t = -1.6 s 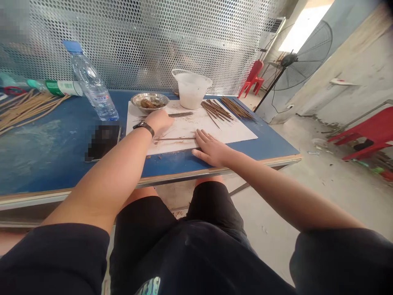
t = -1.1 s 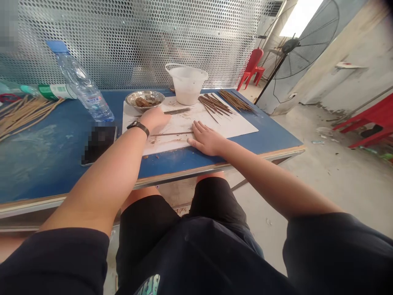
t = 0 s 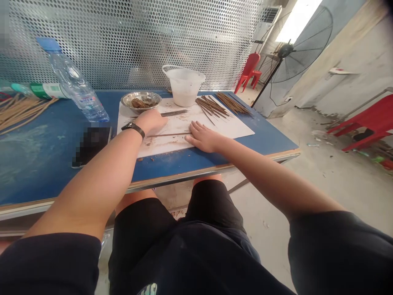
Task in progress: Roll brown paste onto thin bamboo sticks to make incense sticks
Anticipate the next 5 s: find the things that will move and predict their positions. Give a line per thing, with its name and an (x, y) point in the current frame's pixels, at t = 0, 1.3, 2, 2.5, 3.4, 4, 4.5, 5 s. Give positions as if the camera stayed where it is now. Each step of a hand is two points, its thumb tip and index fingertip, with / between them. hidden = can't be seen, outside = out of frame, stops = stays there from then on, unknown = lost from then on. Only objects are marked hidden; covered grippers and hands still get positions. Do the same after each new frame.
right hand: (183, 139)/(189, 126) (187, 148)/(189, 131) (192, 147)/(192, 130) (186, 134)/(190, 122) (193, 138)/(195, 127) (192, 136)/(191, 128) (183, 126)/(185, 117) (182, 121)/(187, 113)

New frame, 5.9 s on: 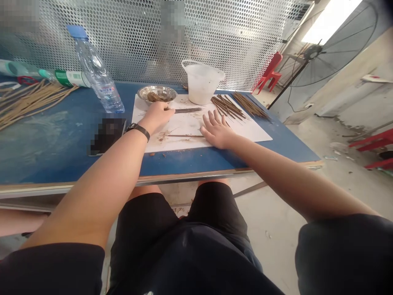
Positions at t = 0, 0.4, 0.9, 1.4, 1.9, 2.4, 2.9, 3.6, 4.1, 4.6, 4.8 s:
right hand: (198, 128)/(201, 115) (197, 121)/(201, 110) (199, 132)/(202, 116) (199, 132)/(201, 117) (195, 122)/(201, 111) (204, 116)/(203, 109) (203, 127)/(203, 117) (206, 128)/(209, 118) (203, 119)/(204, 112) (206, 125)/(206, 114) (196, 120)/(195, 110)

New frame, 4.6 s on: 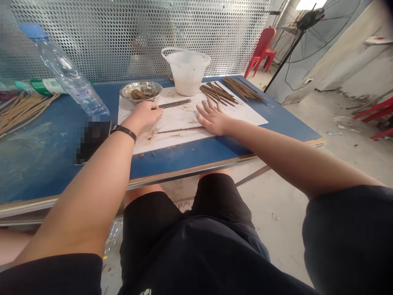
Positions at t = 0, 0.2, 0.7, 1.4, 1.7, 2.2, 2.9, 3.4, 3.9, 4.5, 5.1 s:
right hand: (196, 117)/(196, 105) (186, 113)/(184, 102) (179, 128)/(184, 113) (163, 138)/(170, 120) (162, 121)/(168, 109) (180, 119)/(189, 107) (182, 119)/(189, 108) (188, 126)/(191, 112) (184, 102)/(187, 98) (196, 129)/(196, 114) (222, 115)/(219, 116)

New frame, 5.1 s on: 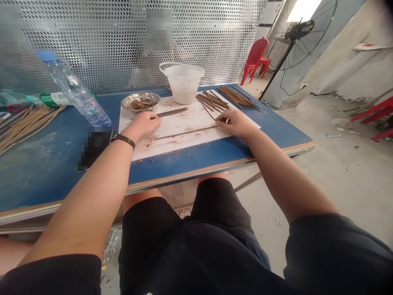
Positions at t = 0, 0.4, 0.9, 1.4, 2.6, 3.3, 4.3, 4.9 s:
thin bamboo stick coated in brown paste: (186, 133) (186, 133) (188, 130) (188, 127) (179, 126) (167, 128) (178, 130) (172, 131)
left hand: (161, 122)/(156, 125) (161, 122)/(157, 125) (188, 128)/(183, 123) (190, 130)/(185, 134) (182, 129)/(178, 131) (172, 129)/(167, 132) (181, 130)/(177, 127) (215, 125)/(204, 110)
right hand: (216, 122)/(214, 123) (215, 125)/(213, 127) (214, 122)/(214, 124) (213, 124)/(212, 123) (214, 118)/(216, 119) (154, 93)/(147, 96) (192, 102)/(202, 101) (194, 103)/(201, 107)

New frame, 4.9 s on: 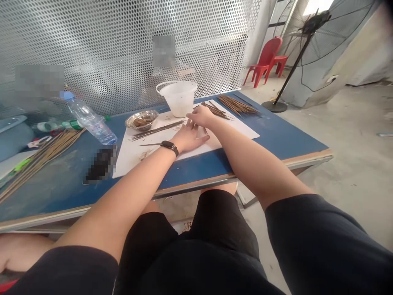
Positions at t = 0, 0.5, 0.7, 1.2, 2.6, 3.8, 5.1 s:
thin bamboo stick coated in brown paste: (168, 144) (164, 153) (165, 149) (167, 145) (165, 151) (168, 145) (165, 151)
left hand: (208, 137)/(200, 121) (196, 152)/(183, 137) (192, 143)/(181, 132) (191, 138)/(185, 129) (181, 149)/(177, 137) (174, 140)/(170, 128) (160, 154)/(160, 140)
right hand: (188, 116)/(194, 120) (185, 119)/(191, 121) (183, 120)/(189, 124) (183, 120)/(189, 125) (180, 121)/(184, 126) (178, 125)/(187, 130) (175, 125)/(186, 130)

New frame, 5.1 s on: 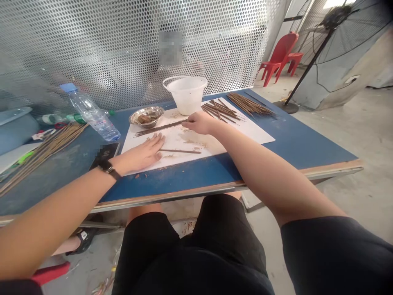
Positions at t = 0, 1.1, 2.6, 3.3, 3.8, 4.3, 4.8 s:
thin bamboo stick coated in brown paste: (170, 151) (168, 158) (173, 148) (175, 148) (175, 149) (170, 154) (176, 146)
left hand: (164, 154)/(165, 138) (160, 167)/(157, 144) (172, 149)/(172, 131) (171, 146)/(171, 132) (174, 149)/(173, 132) (202, 159)/(197, 137) (192, 126)/(190, 121)
right hand: (182, 124)/(193, 129) (185, 125)/(194, 129) (181, 128)/(191, 131) (182, 129)/(191, 131) (182, 127)/(192, 131) (182, 124)/(192, 129) (191, 108)/(199, 117)

